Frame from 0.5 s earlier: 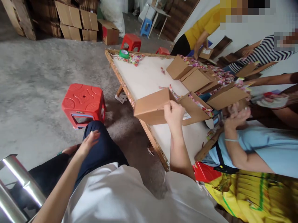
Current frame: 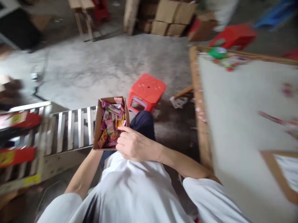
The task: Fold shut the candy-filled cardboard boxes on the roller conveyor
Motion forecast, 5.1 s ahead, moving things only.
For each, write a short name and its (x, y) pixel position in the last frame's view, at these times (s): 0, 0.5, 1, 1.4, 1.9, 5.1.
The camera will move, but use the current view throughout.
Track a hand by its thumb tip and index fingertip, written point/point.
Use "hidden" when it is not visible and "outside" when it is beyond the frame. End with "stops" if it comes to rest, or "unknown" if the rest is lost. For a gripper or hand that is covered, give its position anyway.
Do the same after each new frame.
cardboard box of candy: (111, 123) (65, 137) (75, 136) (80, 135) (71, 139) hidden
cardboard box of candy: (283, 173) hidden hidden hidden hidden (145, 120)
right hand: (118, 150)/(123, 151) (82, 135)/(74, 141) (73, 146)/(66, 144) (69, 137)/(60, 126) (76, 150)/(70, 140) (129, 135)/(135, 140)

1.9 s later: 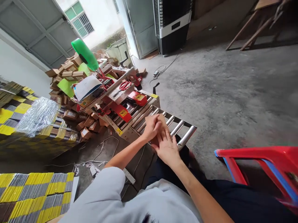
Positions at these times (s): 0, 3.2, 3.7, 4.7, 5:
left hand: (159, 122)/(159, 115) (245, 165)/(271, 193) (137, 121)/(145, 118) (158, 144)/(162, 123) (158, 136)/(154, 119)
right hand: (154, 142)/(156, 130) outside (140, 142)/(142, 143) (160, 139)/(162, 137) (163, 134)/(164, 125)

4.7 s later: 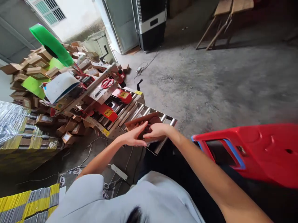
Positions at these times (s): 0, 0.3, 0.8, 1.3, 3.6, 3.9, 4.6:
cardboard box of candy: hidden hidden hidden hidden (187, 136) (154, 124) (153, 123)
left hand: (145, 143)/(147, 121) (145, 134)/(140, 118) (148, 137)/(147, 132) (163, 136)/(164, 118) unknown
right hand: (146, 137)/(148, 134) (149, 132)/(150, 123) (151, 129)/(149, 127) (161, 138)/(159, 127) (167, 152)/(165, 153) (145, 139)/(144, 132) (164, 115)/(163, 113)

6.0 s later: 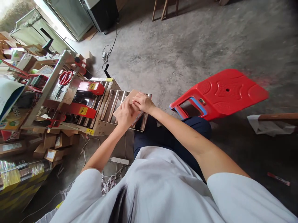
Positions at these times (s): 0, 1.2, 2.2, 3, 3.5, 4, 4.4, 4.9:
cardboard box of candy: hidden hidden hidden hidden outside (125, 105) (121, 105) (120, 110)
left hand: (139, 112)/(131, 101) (135, 118)/(122, 105) unknown
right hand: (133, 102)/(132, 103) (133, 107)/(130, 102) (173, 126)/(170, 122) unknown

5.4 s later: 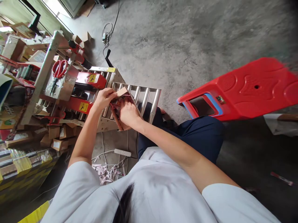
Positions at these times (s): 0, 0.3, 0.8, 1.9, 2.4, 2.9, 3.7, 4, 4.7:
cardboard box of candy: hidden hidden hidden hidden hidden hidden (152, 114) (141, 115) (142, 112)
left hand: (117, 93)/(115, 97) (122, 88)/(119, 95) (114, 86)/(110, 80) unknown
right hand: (121, 111)/(122, 100) (124, 104)/(120, 101) (118, 124)/(122, 104) (223, 141)/(218, 134) unknown

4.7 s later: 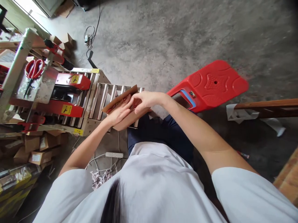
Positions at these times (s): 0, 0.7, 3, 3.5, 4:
cardboard box of candy: hidden hidden hidden (207, 126) (121, 105)
left hand: (129, 109)/(133, 98) (131, 114)/(126, 110) (226, 137)/(210, 126) unknown
right hand: (134, 112)/(130, 106) (132, 105)/(132, 104) outside (179, 137)/(171, 141) (113, 118)/(108, 114)

